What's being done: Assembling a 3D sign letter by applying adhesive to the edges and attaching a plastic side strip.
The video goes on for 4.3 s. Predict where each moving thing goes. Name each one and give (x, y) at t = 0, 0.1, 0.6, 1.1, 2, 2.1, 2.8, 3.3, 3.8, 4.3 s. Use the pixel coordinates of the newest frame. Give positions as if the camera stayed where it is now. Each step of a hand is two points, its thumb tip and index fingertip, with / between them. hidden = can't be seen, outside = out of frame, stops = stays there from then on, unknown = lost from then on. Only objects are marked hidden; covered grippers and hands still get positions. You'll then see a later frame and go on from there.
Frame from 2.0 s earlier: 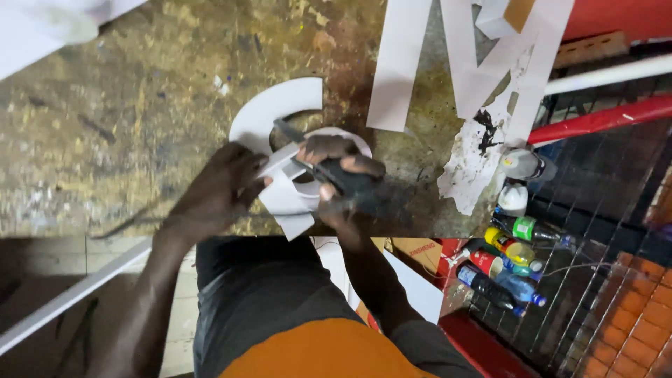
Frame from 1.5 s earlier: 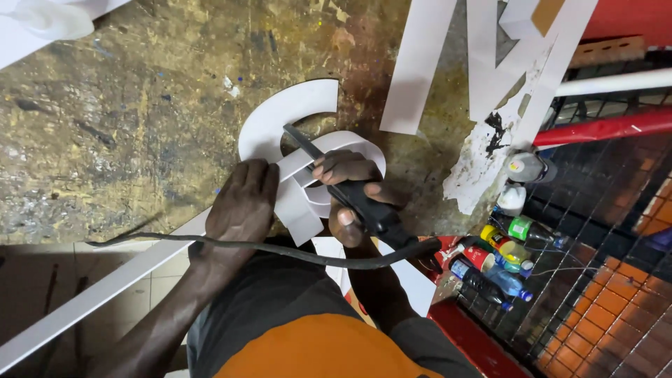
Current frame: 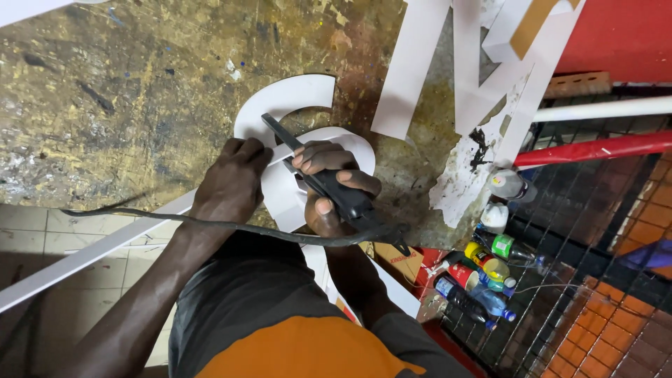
black corded flat iron: (331, 184) (328, 185) (318, 182) (324, 182) (317, 194) (318, 187) (293, 147) (351, 208) stops
white 3D letter a: (289, 155) (287, 155) (282, 151) (285, 150) (295, 168) (296, 169) (314, 181) (316, 206) (314, 192) (313, 172)
long narrow white plastic strip: (131, 232) (130, 232) (126, 234) (127, 229) (117, 217) (113, 220) (147, 203) (138, 213) (130, 210) (150, 204)
left hand: (251, 178)/(272, 161) (251, 179)/(273, 162) (252, 175)/(269, 161) (284, 164)/(276, 160) (284, 173)/(275, 166) (285, 173)/(272, 164) (287, 176)/(273, 171) (287, 182)/(289, 165) (283, 181)/(288, 168) (282, 181)/(287, 170)
right hand: (323, 203)/(338, 179) (323, 204)/(337, 179) (310, 204)/(321, 180) (311, 199)/(327, 178) (296, 209)/(311, 181) (290, 212)/(313, 163) (322, 200)/(353, 158) (318, 237)/(334, 196) (324, 222)/(340, 192) (331, 227)/(340, 206)

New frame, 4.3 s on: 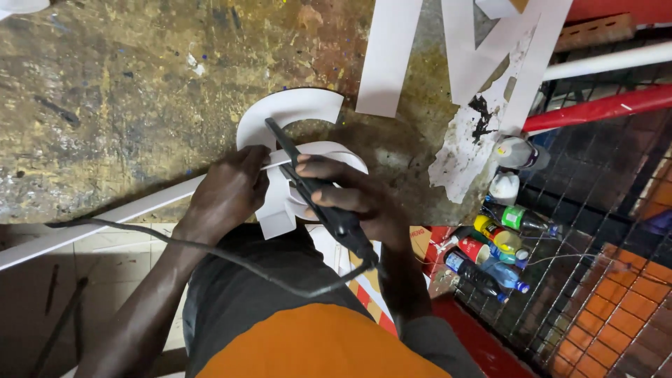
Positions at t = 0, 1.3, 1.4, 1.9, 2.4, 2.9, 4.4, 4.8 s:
black corded flat iron: (323, 200) (318, 220) (320, 221) (326, 205) (319, 192) (315, 176) (317, 186) (321, 189)
white 3D letter a: (288, 163) (287, 181) (288, 186) (298, 196) (302, 184) (303, 187) (300, 182) (304, 189)
long narrow white plastic strip: (131, 209) (120, 213) (115, 219) (127, 215) (125, 210) (138, 219) (136, 296) (147, 314)
left hand: (265, 173)/(268, 161) (276, 171)/(272, 160) (279, 171)/(273, 164) (279, 172)/(268, 168) (279, 162)/(270, 148) (284, 168)/(269, 165) (265, 168)/(273, 148) (276, 181)/(286, 154)
right hand: (303, 220)/(305, 200) (297, 220)/(295, 191) (294, 217)/(299, 190) (295, 213)/(298, 171) (297, 195)/(305, 160) (291, 184)/(305, 144) (297, 184)/(308, 149) (302, 188)/(312, 154)

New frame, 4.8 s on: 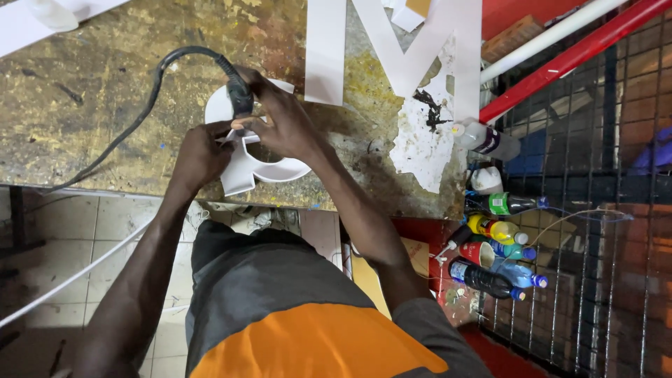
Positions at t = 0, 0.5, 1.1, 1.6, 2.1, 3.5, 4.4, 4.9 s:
black corded flat iron: (240, 100) (238, 96) (231, 95) (234, 94) (229, 92) (121, 24) stops
white 3D letter a: (250, 142) (247, 138) (248, 139) (249, 139) (245, 140) (233, 108) (249, 111) (249, 102)
long narrow white plastic strip: (100, 260) (84, 237) (100, 267) (109, 279) (77, 229) (49, 212) (96, 169) (87, 180)
left hand: (231, 147)/(241, 127) (219, 141)/(233, 126) (223, 142)/(233, 126) (228, 145)/(234, 130) (216, 140)/(233, 125) (207, 126)/(229, 102) (207, 155)/(227, 132) (216, 154)/(230, 140)
right hand: (236, 120)/(235, 80) (235, 121)/(231, 87) (231, 119)/(224, 75) (230, 117)/(224, 72) (241, 119)/(224, 74) (240, 96)/(241, 74) (253, 136)/(255, 123) (240, 117)/(219, 85)

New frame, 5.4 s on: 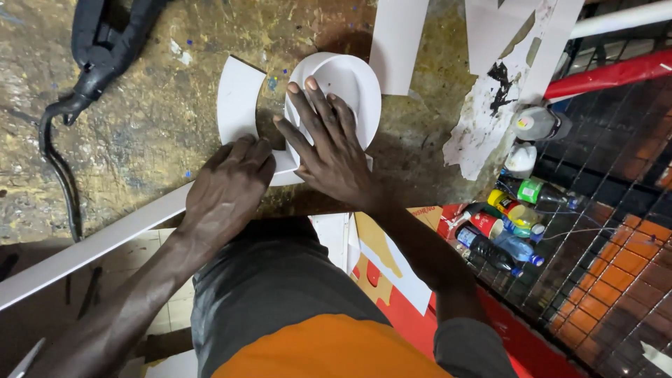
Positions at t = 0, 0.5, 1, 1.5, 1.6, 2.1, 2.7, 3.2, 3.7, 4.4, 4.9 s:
white 3D letter a: (297, 118) (297, 119) (298, 119) (299, 119) (300, 117) (302, 116) (303, 114) (300, 116) (300, 119) (317, 105) (313, 121)
long narrow white plastic strip: (118, 232) (117, 232) (112, 229) (111, 232) (112, 229) (119, 226) (126, 228) (113, 236) (105, 243) (68, 238) (102, 228)
small white glue bottle: outside outside outside outside outside outside outside outside outside outside (274, 80)
left hand: (256, 167)/(267, 159) (260, 177)/(273, 158) (262, 174)/(277, 148) (264, 178)/(272, 161) (267, 175)/(275, 161) (274, 165)/(279, 150) (281, 168)/(290, 152) (272, 182)/(285, 154) (279, 171)/(287, 146) (279, 161)/(297, 131) (271, 160)/(292, 139)
right hand: (296, 147)/(274, 115) (295, 147)/(273, 112) (294, 151)/(274, 117) (308, 144)/(279, 120) (307, 144)/(278, 122) (305, 144)/(282, 122) (311, 138)/(284, 119) (299, 161)/(284, 129) (299, 162)/(285, 132) (10, 16)/outside (260, 101)/(270, 21)

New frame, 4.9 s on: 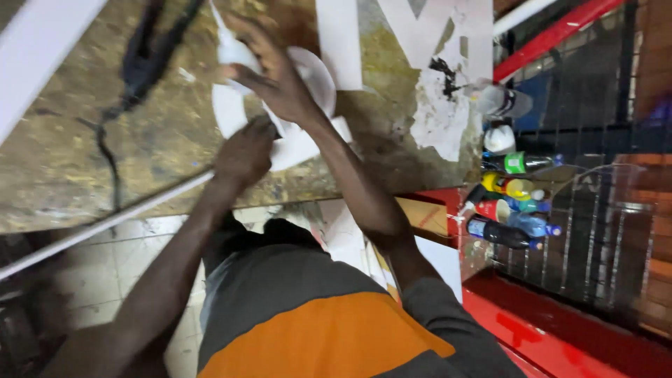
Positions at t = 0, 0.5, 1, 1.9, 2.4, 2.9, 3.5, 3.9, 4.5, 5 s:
white 3D letter a: (289, 116) (283, 114) (285, 115) (284, 114) (283, 113) (279, 113) (281, 115) (285, 119) (295, 110) (250, 92)
long narrow white plastic strip: (131, 212) (150, 195) (144, 200) (147, 198) (146, 200) (141, 201) (150, 199) (155, 215) (188, 257) (133, 240)
small white glue bottle: (237, 58) (337, 145) (321, 146) (327, 144) (327, 143) (324, 147) (370, 125) (377, 94) stops
left hand: (261, 152)/(276, 134) (265, 145)/(268, 130) (267, 144)/(273, 134) (272, 143)/(275, 135) (268, 147)/(274, 134) (264, 143)/(266, 131) (268, 149)/(269, 139) (272, 159)/(274, 145) (302, 143)/(293, 139) (258, 134)/(250, 129)
right hand: (228, 67)/(227, 18) (324, 153)/(329, 136) (315, 151)/(316, 144) (323, 145)/(324, 140) (323, 144)/(324, 138) (319, 149)/(321, 142) (358, 134)/(378, 111) (372, 100)/(399, 78) (303, 135)/(302, 125) (263, 119)/(260, 110)

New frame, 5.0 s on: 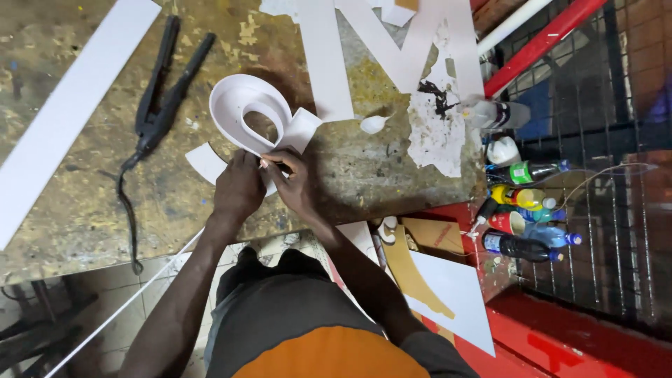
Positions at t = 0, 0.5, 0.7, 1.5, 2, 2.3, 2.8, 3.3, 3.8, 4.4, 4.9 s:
black corded flat iron: (161, 105) (161, 105) (161, 105) (161, 105) (161, 105) (154, 99) outside (18, 116) stops
white 3D letter a: (252, 136) (246, 132) (245, 131) (243, 130) (246, 115) (251, 122) (261, 123) (250, 126) stops
long narrow white plastic strip: (152, 279) (156, 283) (154, 280) (160, 276) (123, 295) (106, 302) (116, 302) (152, 270) (160, 278) (143, 266) (134, 252)
left hand: (262, 172)/(256, 169) (259, 170)/(252, 164) (256, 169)/(251, 161) (254, 169)/(250, 162) (253, 170)/(253, 168) (252, 167)/(250, 161) (259, 170)/(255, 159) (259, 166)/(253, 160) (253, 173)/(251, 150) (244, 189)/(245, 175) (241, 197)/(245, 177)
right hand: (264, 159)/(261, 151) (264, 151)/(257, 143) (262, 149)/(254, 142) (253, 151)/(241, 149) (170, 142)/(136, 113) (162, 143)/(128, 121) (112, 152)/(50, 123) (275, 150)/(273, 141) (262, 147)/(263, 145) (264, 148)/(245, 142) (274, 153)/(246, 151)

